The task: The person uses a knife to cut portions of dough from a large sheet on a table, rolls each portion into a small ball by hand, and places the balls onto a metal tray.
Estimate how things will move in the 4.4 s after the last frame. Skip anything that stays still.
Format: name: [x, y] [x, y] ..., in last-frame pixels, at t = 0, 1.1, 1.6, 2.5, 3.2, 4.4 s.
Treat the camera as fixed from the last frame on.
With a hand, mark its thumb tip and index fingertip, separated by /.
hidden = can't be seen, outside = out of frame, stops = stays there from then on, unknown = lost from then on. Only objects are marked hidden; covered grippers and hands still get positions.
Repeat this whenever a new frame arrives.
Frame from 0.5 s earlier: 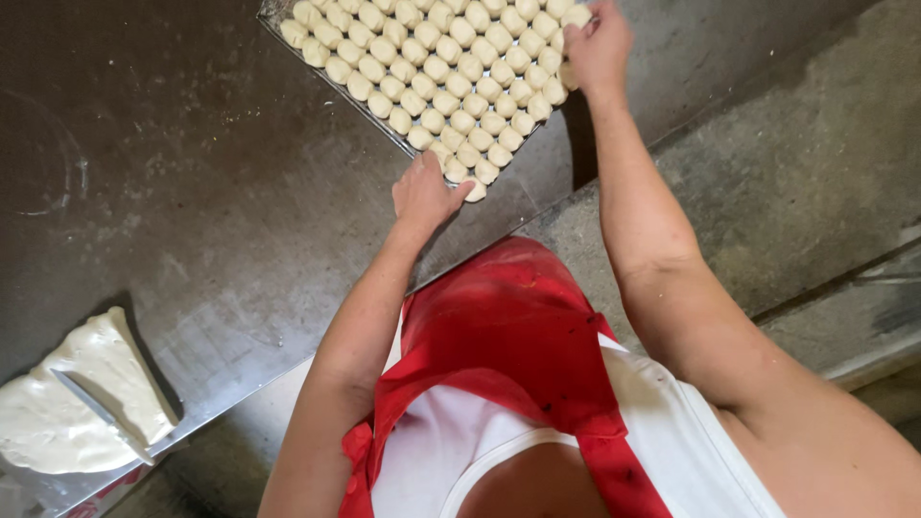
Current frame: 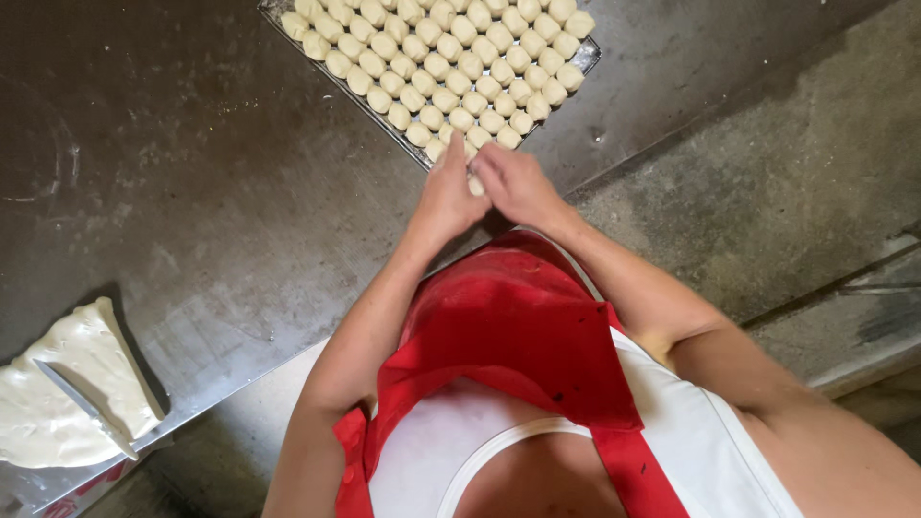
metal tray of dough balls: [436, 58] [436, 58] [436, 58] [436, 58] [436, 58] [328, 87]
small dough ball: [476, 184] [567, 45] hidden hidden hidden hidden
small dough ball: hidden [462, 179] [465, 172] [463, 236] hidden hidden
left hand: [490, 187]/[470, 141] [471, 192]/[477, 149] [472, 185]/[447, 120] [454, 243]/[454, 238] [399, 244]/[407, 242] [442, 208]/[441, 204]
right hand: [480, 155]/[484, 156] [566, 43]/[575, 42] [542, 83]/[550, 70] [556, 108]/[580, 115] [550, 86]/[551, 100] [473, 182]/[463, 171]

